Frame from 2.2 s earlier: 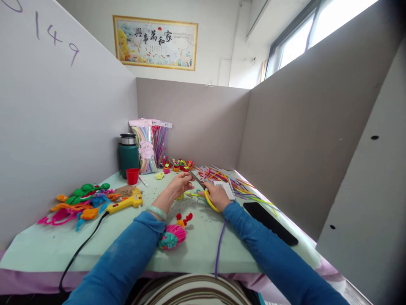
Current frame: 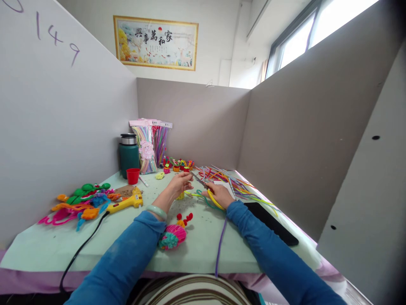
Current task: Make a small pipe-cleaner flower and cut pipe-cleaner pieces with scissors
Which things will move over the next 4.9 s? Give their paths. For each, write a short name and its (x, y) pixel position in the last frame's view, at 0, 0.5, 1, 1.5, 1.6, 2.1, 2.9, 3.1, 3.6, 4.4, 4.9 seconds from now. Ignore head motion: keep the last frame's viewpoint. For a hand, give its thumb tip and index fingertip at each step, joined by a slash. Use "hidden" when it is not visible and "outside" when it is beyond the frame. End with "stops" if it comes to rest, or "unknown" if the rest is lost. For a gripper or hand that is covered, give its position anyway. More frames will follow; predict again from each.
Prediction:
right hand: (203, 192)/(205, 189) (205, 192)/(206, 188) (204, 192)/(206, 188) (204, 191)/(208, 190) (205, 190)/(209, 189) (205, 189)/(210, 189) (205, 190)/(209, 189) (205, 189)/(208, 189) (203, 192)/(205, 189) (207, 178)/(196, 193) (204, 182)/(192, 198)

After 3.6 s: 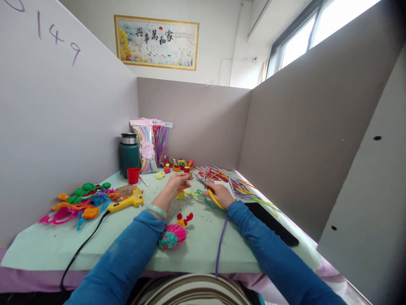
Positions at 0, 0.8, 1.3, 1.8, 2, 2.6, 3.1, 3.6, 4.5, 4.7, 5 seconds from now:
right hand: (203, 192)/(206, 189) (207, 178)/(196, 192) (204, 182)/(192, 198) (205, 181)/(193, 198) (206, 180)/(194, 197) (208, 179)/(195, 195) (207, 179)/(194, 195) (203, 181)/(194, 196) (204, 180)/(194, 197) (203, 181)/(195, 197) (206, 178)/(195, 195)

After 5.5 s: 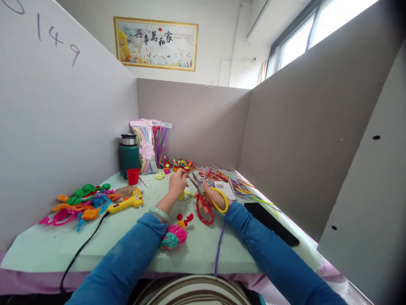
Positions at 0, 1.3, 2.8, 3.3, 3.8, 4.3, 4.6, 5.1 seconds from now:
right hand: (205, 180)/(193, 196) (207, 178)/(194, 195) (200, 185)/(194, 199) stops

